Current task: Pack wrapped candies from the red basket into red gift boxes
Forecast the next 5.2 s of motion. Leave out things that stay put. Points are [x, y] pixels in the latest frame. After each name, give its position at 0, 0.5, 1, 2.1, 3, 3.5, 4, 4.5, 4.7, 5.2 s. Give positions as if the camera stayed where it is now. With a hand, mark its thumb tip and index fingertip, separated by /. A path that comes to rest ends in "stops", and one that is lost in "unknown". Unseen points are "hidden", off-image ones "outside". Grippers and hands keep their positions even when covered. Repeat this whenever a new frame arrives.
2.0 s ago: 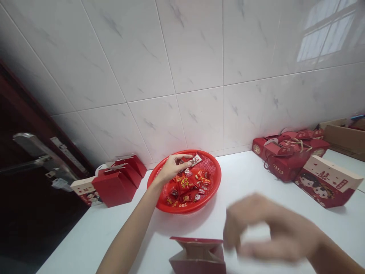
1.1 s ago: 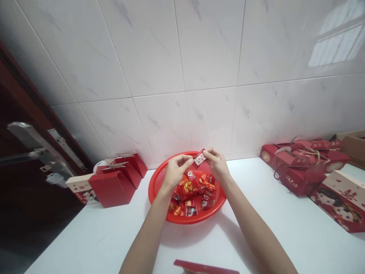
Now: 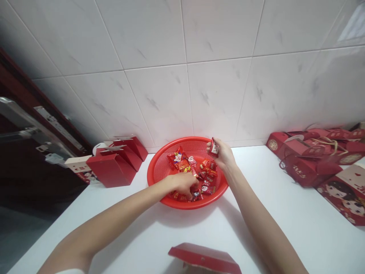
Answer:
white and red candy packet: [214, 148] [215, 147] [213, 149] [204, 156] [203, 157] [203, 159] [205, 161] stops
dark brown wrapped candy: [196, 194] [195, 194] [198, 162] [195, 155] stops
left hand: [190, 201]/[193, 194] [190, 198]/[187, 194] [196, 169]/[186, 171] [197, 161]/[184, 168] [195, 151]/[193, 158] [194, 150]/[192, 152] [195, 153]/[189, 154] [193, 148]/[187, 152] [194, 150]/[187, 155] [193, 150]/[190, 153]
right hand: [210, 136]/[212, 140] [212, 138]/[212, 139] [209, 142]/[209, 142] [197, 151]/[198, 151] [195, 152]/[195, 153] [194, 151]/[199, 151] [194, 154]/[198, 153] [193, 156]/[197, 155] [192, 155]/[199, 155] [192, 156]/[195, 155]

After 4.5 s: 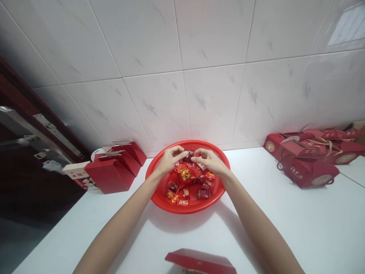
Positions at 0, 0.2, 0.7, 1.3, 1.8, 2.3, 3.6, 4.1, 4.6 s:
white and red candy packet: [202, 165] [203, 165] [202, 165] [201, 160] [200, 162] [198, 158] [214, 146] stops
dark brown wrapped candy: [189, 156] [190, 157] [188, 158] [190, 161] [192, 163] hidden [207, 149] stops
left hand: [191, 152]/[184, 156] [191, 154]/[185, 158] [190, 154]/[188, 157] [193, 156]/[191, 160] [194, 158]/[194, 160] [194, 157]/[194, 161] [194, 172]/[204, 172] [211, 194]/[216, 188] [195, 172]/[205, 172]
right hand: [191, 159]/[194, 158] [189, 159]/[197, 159] [189, 160]/[193, 159] [196, 154]/[200, 156] [192, 156]/[197, 158] [188, 161]/[191, 161] [207, 143]/[208, 143] stops

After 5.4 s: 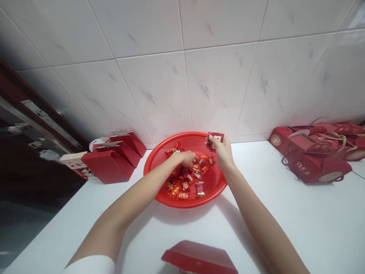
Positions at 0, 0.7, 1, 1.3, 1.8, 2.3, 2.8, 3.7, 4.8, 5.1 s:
white and red candy packet: [216, 139] [217, 138] [217, 138] [217, 138] [214, 139] [214, 139] [214, 139] [214, 140] [211, 146] [211, 145]
dark brown wrapped candy: hidden hidden hidden hidden hidden hidden hidden hidden [191, 154] [186, 178]
large red packet with gold lettering: hidden hidden hidden hidden [180, 160] hidden hidden hidden [173, 170] [173, 170]
left hand: [190, 171]/[197, 165] [188, 162]/[193, 155] [177, 176]/[184, 164] [175, 183]/[183, 164] [186, 157]/[190, 154] [181, 189]/[187, 179] [188, 178]/[195, 174] [182, 199]/[185, 178] [191, 160]/[190, 150] [182, 164]/[189, 166]
right hand: [210, 136]/[211, 135] [210, 136]/[211, 136] [209, 136]/[211, 136] [210, 136]/[211, 135] [207, 137]/[209, 136] [206, 137]/[208, 136] [206, 137]/[208, 137] [207, 137]/[208, 136] [202, 138]/[201, 137] [203, 138]/[202, 137]

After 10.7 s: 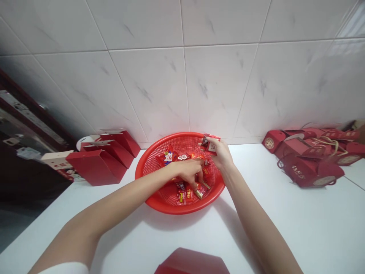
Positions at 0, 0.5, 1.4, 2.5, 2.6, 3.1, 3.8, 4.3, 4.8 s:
small red-orange wrapped candy: hidden [197, 178] [197, 143] [203, 142] [203, 141] [202, 141] [200, 141] [200, 141] hidden
small red and gold wrapped candy: hidden hidden hidden hidden hidden [191, 166] [196, 143] stops
left hand: [196, 190]/[200, 185] [196, 184]/[198, 183] [202, 138]/[199, 143] [186, 180]/[196, 177] [186, 180]/[194, 178] [186, 177]/[187, 174] [198, 139]/[195, 140] [197, 138]/[193, 140] [201, 142]/[197, 144]

